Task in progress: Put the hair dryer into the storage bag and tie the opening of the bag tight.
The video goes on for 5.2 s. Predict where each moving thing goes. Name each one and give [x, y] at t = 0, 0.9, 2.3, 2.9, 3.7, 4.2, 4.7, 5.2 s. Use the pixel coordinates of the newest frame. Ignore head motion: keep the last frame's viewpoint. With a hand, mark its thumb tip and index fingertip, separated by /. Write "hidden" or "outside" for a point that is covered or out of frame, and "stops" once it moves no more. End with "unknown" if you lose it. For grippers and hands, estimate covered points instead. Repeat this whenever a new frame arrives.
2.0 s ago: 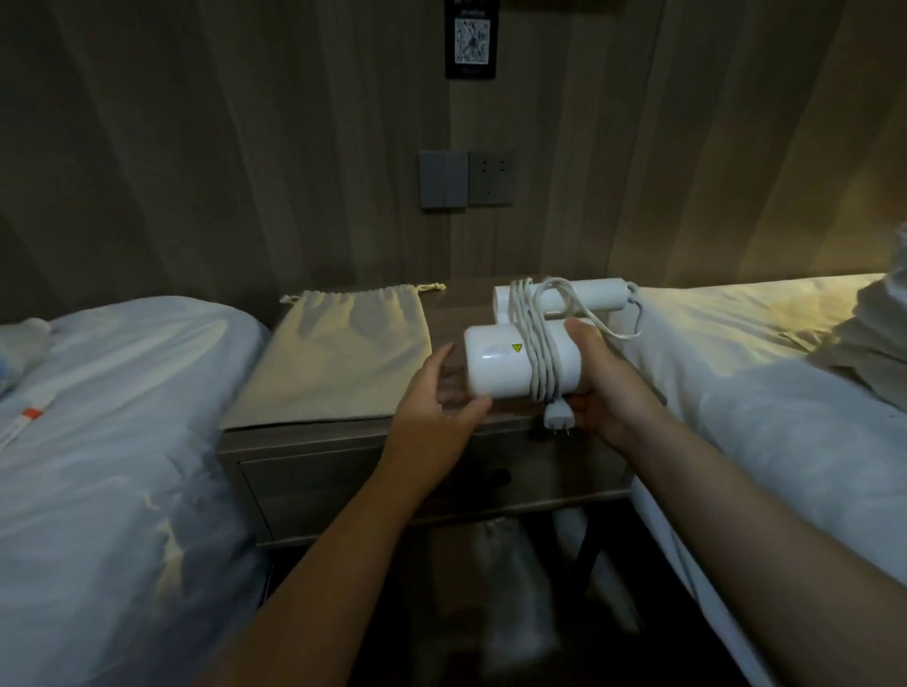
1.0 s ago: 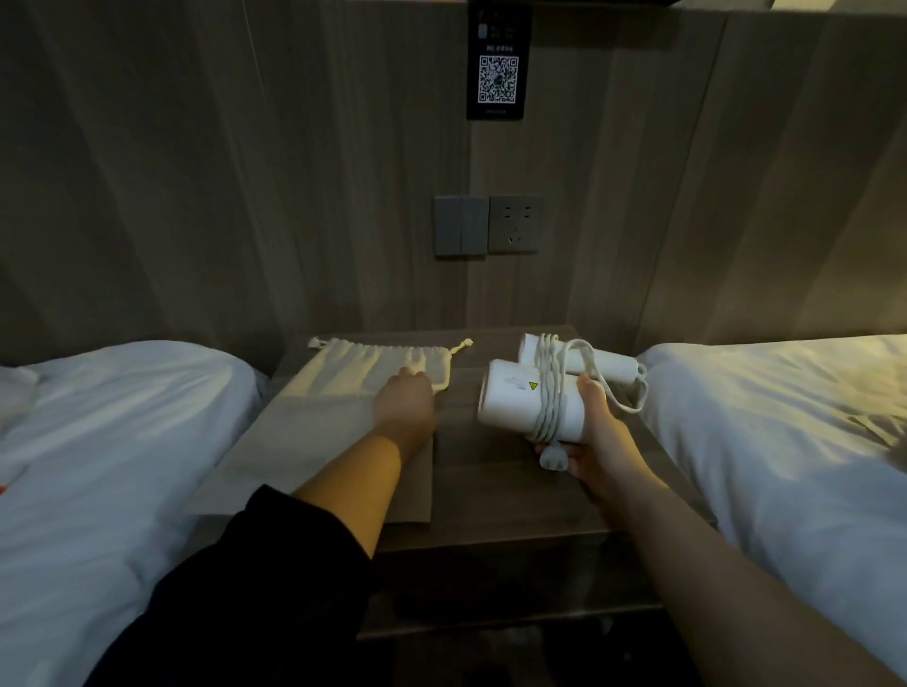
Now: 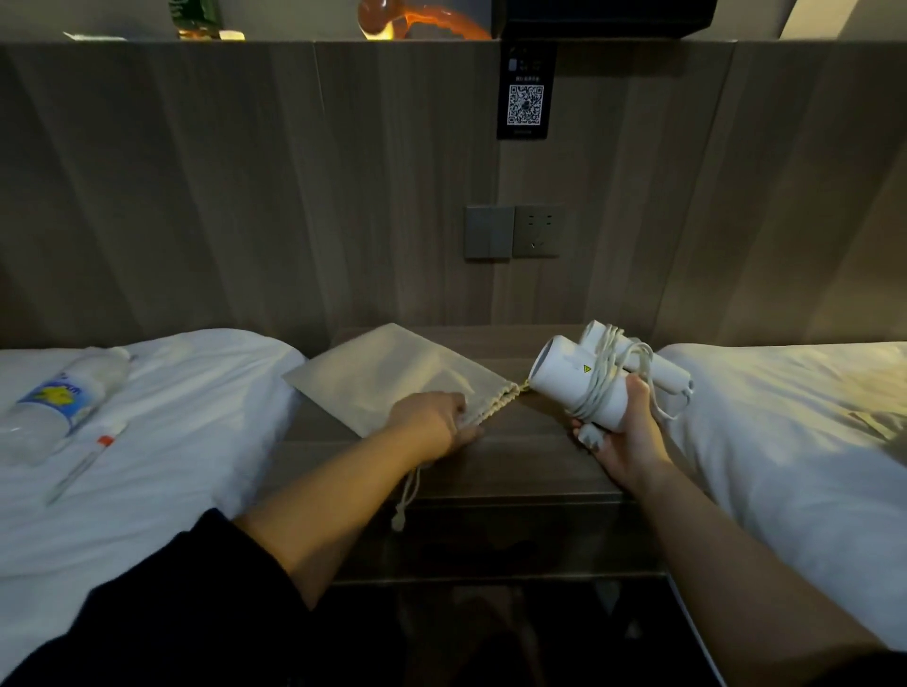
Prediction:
white hair dryer with cord: [598, 378] [589, 429] [589, 426] [581, 430] [576, 418] [552, 414] stops
beige drawstring storage bag: [397, 380] [404, 405] [438, 417] [416, 395] [427, 403] [438, 398] stops
left hand: [477, 424]/[462, 409] [525, 381]/[519, 406] [557, 458]/[543, 465] [573, 377]/[536, 384] [555, 395]/[556, 383] [525, 449]/[508, 452] [512, 444]/[493, 457] [506, 446]/[495, 454]
right hand: [625, 370]/[604, 370] [617, 405]/[598, 414] [589, 396]/[588, 423] [580, 400]/[581, 416] [568, 400]/[575, 420] [547, 383]/[558, 410] [538, 443]/[527, 417] [511, 447]/[525, 443]

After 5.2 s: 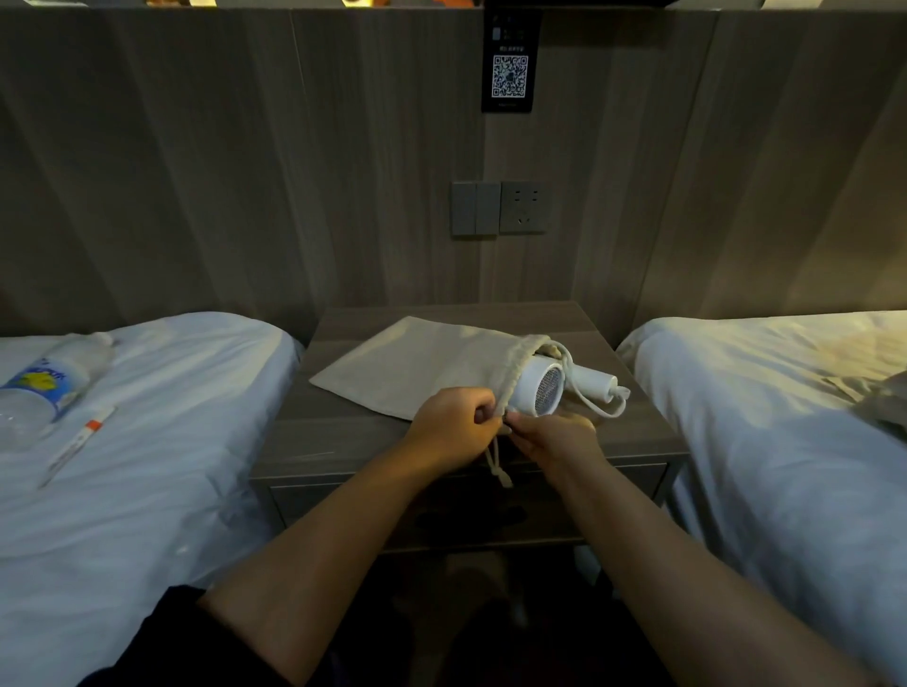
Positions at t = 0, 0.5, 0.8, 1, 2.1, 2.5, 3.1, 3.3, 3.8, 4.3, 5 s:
white hair dryer with cord: [543, 384] [533, 386] [532, 385] [525, 391] [530, 404] [536, 404] [533, 403] [522, 399] [512, 393] [519, 386] [517, 321]
beige drawstring storage bag: [428, 365] [432, 363] [432, 365] [453, 357] [511, 350] [516, 349] [541, 356] [536, 360] [530, 351] [512, 348] [522, 339]
left hand: [497, 417]/[486, 425] [482, 416]/[470, 425] [501, 418]/[478, 418] [488, 402]/[466, 406] [547, 454]/[499, 346] [562, 453]/[517, 342] [540, 415]/[508, 350] [472, 394]/[460, 365] [462, 398]/[464, 392] [454, 398]/[462, 390] [451, 292]/[448, 316]
right hand: [502, 417]/[515, 413] [554, 407]/[553, 424] [568, 350]/[569, 349] [568, 357]/[565, 394] [575, 399]/[573, 399] [578, 400]/[574, 400] [586, 409]/[589, 409] [547, 427]/[575, 359] [517, 409]/[545, 347] [525, 404]/[556, 333] [601, 300]/[599, 340]

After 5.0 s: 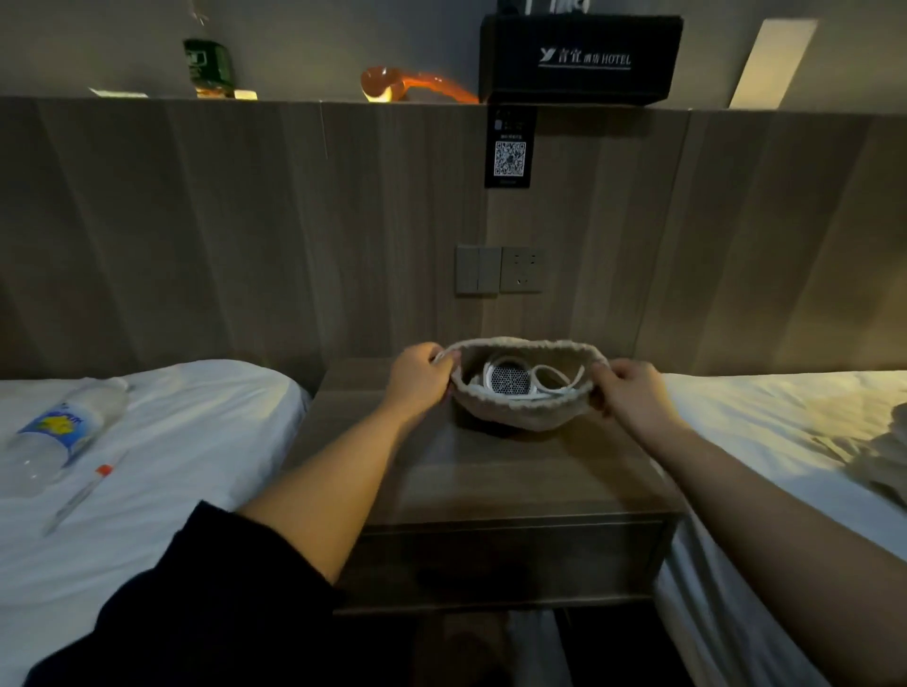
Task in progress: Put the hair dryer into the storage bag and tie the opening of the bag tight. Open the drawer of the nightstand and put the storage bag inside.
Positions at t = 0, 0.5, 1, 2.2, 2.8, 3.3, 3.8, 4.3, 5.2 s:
beige drawstring storage bag: [520, 397] [528, 352] [532, 356] [539, 387] [541, 369] [542, 404] [540, 425] [535, 435] [555, 467]
left hand: [455, 352]/[452, 374] [455, 235]/[460, 255] [410, 229]/[417, 249] [522, 289]/[509, 292] [485, 265]/[481, 292] [488, 293]/[506, 316] [533, 355]/[525, 347] [513, 362]/[509, 383] [536, 409]/[550, 418]
right hand: [593, 362]/[592, 399] [620, 234]/[617, 264] [666, 227]/[660, 251] [549, 312]/[562, 283] [644, 271]/[648, 287] [591, 306]/[588, 297] [565, 355]/[559, 386] [544, 379]/[554, 332] [594, 421]/[600, 416]

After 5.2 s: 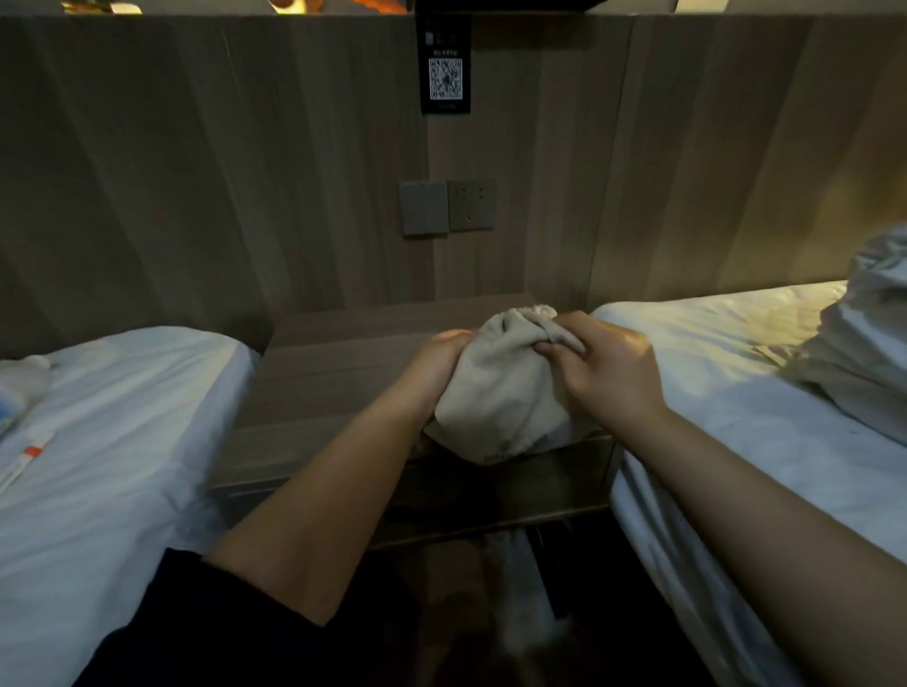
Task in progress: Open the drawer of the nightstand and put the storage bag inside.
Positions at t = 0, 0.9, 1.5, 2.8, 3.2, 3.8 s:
beige drawstring storage bag: [506, 390] [565, 560] [550, 530] [547, 426] [594, 433] [543, 429]
wooden nightstand drawer: [439, 499] [431, 526] [412, 593] outside stops
left hand: [485, 335]/[499, 343] [450, 530]/[446, 520] [428, 450]/[458, 500] [463, 467]/[468, 411] [523, 443]/[539, 455] [473, 410]/[485, 406]
right hand: [540, 338]/[547, 333] [578, 487]/[596, 484] [587, 421]/[590, 437] [622, 369]/[596, 367] [571, 421]/[565, 395] [605, 394]/[593, 399]

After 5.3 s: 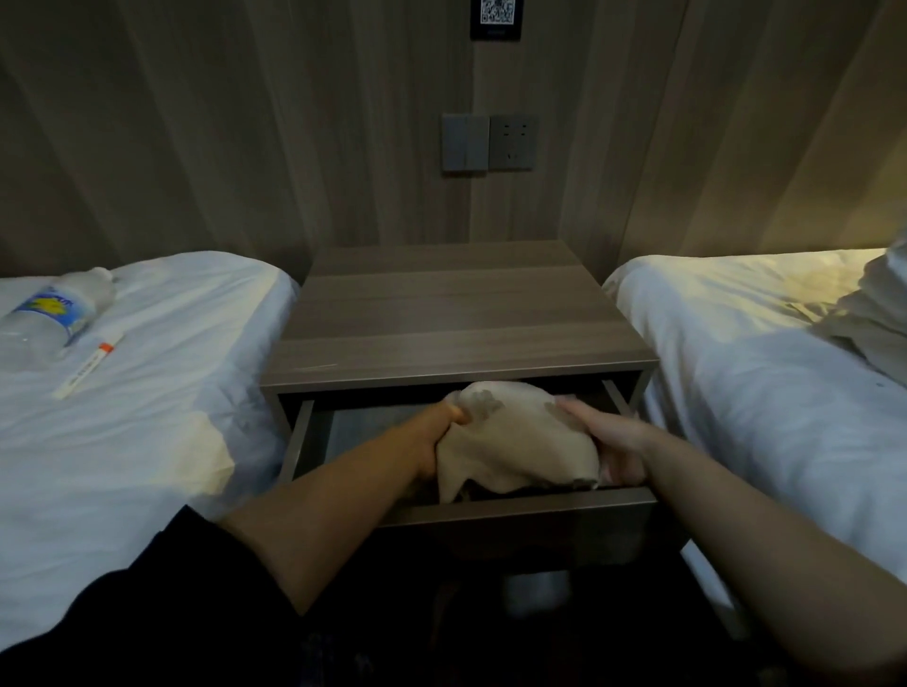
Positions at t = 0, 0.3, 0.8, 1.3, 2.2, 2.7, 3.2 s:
wooden nightstand drawer: [475, 543] [475, 543] [475, 543] [478, 564] [467, 430] [467, 417] [468, 417]
left hand: [470, 426]/[481, 432] [459, 442]/[470, 443] [483, 447]/[477, 390] [499, 534]/[508, 475] [469, 403]/[474, 344] [480, 392]/[476, 329] [480, 386]/[477, 329]
right hand: [549, 405]/[547, 433] [524, 466]/[539, 432] [522, 482]/[525, 405] [537, 532]/[523, 480] [522, 408]/[528, 354] [514, 399]/[516, 331] [511, 395]/[516, 331]

